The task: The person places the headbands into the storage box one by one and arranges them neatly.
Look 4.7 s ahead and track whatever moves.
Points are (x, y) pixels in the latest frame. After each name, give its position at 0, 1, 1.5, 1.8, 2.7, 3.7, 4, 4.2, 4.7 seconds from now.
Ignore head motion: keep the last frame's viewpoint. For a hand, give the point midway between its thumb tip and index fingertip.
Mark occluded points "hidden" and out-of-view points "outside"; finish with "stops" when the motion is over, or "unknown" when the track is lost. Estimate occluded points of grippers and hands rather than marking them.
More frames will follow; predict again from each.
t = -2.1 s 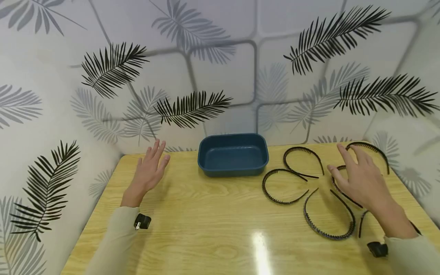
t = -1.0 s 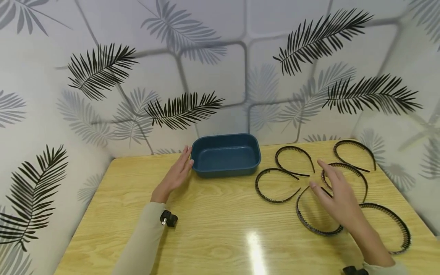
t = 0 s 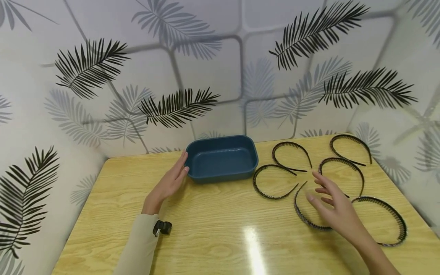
black toothed headband: (318, 207) (318, 207) (318, 207) (318, 208) (316, 201) (292, 177) (279, 174) (271, 169) (253, 161)
right hand: (303, 180) (322, 190) (322, 195) (323, 196) (325, 188) (304, 171) (292, 168) (285, 164) (267, 157)

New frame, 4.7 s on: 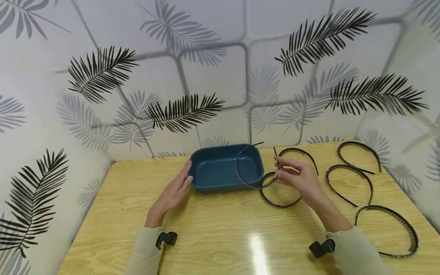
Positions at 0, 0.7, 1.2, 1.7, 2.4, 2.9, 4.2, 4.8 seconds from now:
black toothed headband: (258, 166) (234, 157) (221, 157) (215, 164) (212, 172) stops
right hand: (272, 163) (250, 155) (236, 154) (230, 158) (226, 165) (226, 165) (230, 155) (241, 157)

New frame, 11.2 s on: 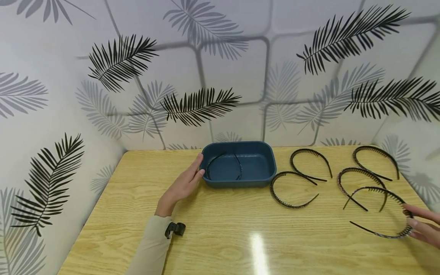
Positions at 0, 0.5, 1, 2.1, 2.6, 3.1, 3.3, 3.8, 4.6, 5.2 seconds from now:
black toothed headband: hidden (363, 200) (337, 191) (294, 175) (273, 167) (257, 160) (252, 158) (242, 157) (227, 162) (226, 166)

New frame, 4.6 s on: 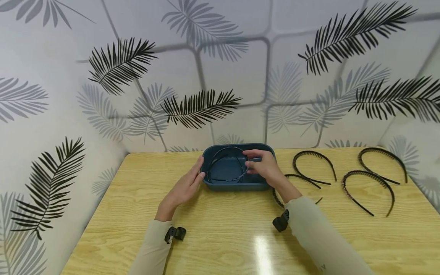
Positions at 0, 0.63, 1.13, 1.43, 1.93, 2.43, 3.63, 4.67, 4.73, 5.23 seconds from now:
right hand: (244, 156) (240, 161) (241, 163) (241, 164) (241, 164) (241, 161) (261, 159) (311, 165) (314, 166) (339, 170)

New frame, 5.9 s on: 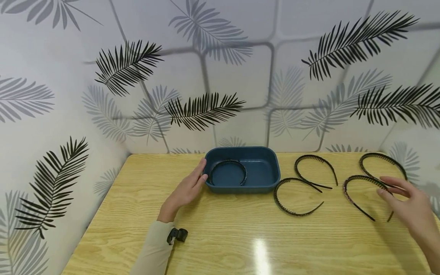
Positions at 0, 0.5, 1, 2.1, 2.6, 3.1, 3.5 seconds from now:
black toothed headband: (369, 197) (369, 197) (369, 197) (366, 196) (366, 195) (366, 193) (362, 189)
right hand: (364, 179) (377, 183) (376, 189) (374, 193) unknown

